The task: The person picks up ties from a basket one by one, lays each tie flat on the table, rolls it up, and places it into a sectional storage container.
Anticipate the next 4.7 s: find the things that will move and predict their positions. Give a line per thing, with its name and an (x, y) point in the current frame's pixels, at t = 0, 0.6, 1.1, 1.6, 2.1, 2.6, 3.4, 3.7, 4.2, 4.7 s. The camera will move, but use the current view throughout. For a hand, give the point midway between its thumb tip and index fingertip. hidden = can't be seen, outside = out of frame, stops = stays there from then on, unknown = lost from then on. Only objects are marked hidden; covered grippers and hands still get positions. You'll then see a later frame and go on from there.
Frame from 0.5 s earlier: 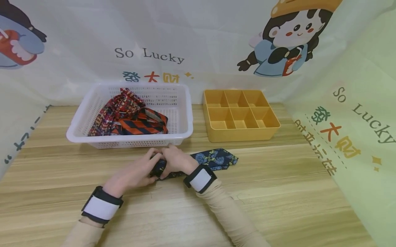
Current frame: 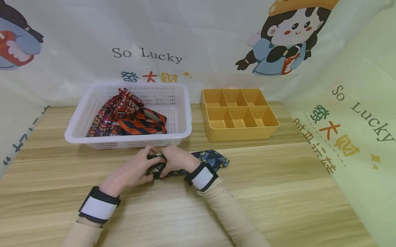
navy floral tie: (201, 158) (171, 166) (176, 165) (179, 163) (180, 163) (180, 165) (177, 171) (174, 173) (166, 168) (160, 175)
left hand: (158, 164) (155, 166) (157, 165) (159, 164) (164, 165) (169, 164) (171, 164) (170, 161) (161, 156) (159, 160)
right hand: (156, 163) (177, 159) (197, 155) (198, 150) (196, 148) (188, 149) (177, 152) (170, 151) (163, 164) (158, 170)

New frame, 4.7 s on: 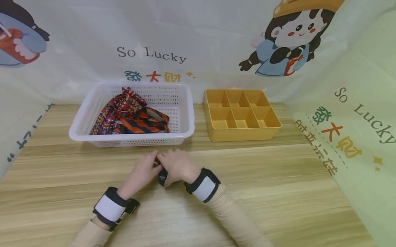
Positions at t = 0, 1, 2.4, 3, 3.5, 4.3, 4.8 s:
navy floral tie: (162, 174) (226, 157) (219, 109) (216, 118) (222, 119) stops
left hand: (161, 159) (211, 140) stops
right hand: (161, 169) (216, 154) (212, 109) (210, 121) (215, 113) (219, 131) (218, 132)

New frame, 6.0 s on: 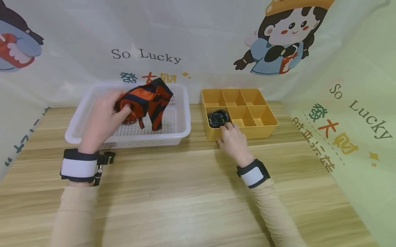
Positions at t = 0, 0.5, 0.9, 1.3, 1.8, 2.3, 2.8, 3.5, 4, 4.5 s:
orange and navy striped tie: (144, 102) (174, 136) (184, 155) (187, 147) (186, 149) (195, 157) (195, 159) (194, 159) (187, 160) (185, 168)
left hand: (131, 103) (158, 135) (162, 153) (152, 152) (150, 153) (171, 166) (145, 154) (122, 155) (106, 158) unknown
right hand: (213, 132) (194, 128) (193, 135) (223, 125) (230, 137) (230, 151) (248, 148) (251, 149) (265, 147) (261, 153)

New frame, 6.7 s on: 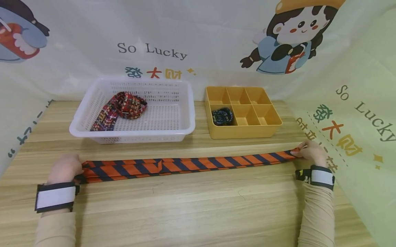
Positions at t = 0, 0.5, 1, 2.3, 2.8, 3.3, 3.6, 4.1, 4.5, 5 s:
right hand: (284, 149) (280, 150) (276, 152) (285, 152) (286, 151) (281, 147) (279, 148) (276, 148) (274, 148) (277, 148)

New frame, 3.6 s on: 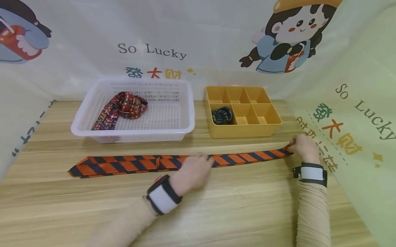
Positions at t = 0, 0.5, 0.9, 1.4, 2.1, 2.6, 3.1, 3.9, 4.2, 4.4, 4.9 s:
orange and navy striped tie: (183, 162) (183, 162) (182, 162) (183, 162) (182, 162) (180, 163) (178, 162) (176, 162) stops
left hand: (203, 163) (259, 163) (258, 166) (259, 164) (266, 167) (266, 167) (265, 167) (264, 162) stops
right hand: (279, 147) (276, 147) (273, 147) (277, 147) (271, 147) (270, 149) (266, 148) (260, 149) (264, 147) (264, 147) (260, 149)

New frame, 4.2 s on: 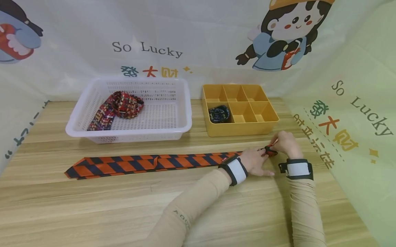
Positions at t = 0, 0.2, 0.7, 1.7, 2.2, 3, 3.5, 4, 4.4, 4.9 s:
orange and navy striped tie: (174, 162) (174, 162) (173, 162) (171, 162) (170, 162) (168, 163) (166, 162) (165, 162) (163, 163) (161, 162)
left hand: (260, 161) (258, 159) (259, 159) (253, 152) (253, 147) (245, 153) (241, 153) (242, 154) (238, 155) (237, 153)
right hand: (262, 145) (261, 145) (258, 147) (252, 146) (253, 145) (246, 147) (244, 148) (244, 150) (239, 149) (238, 149)

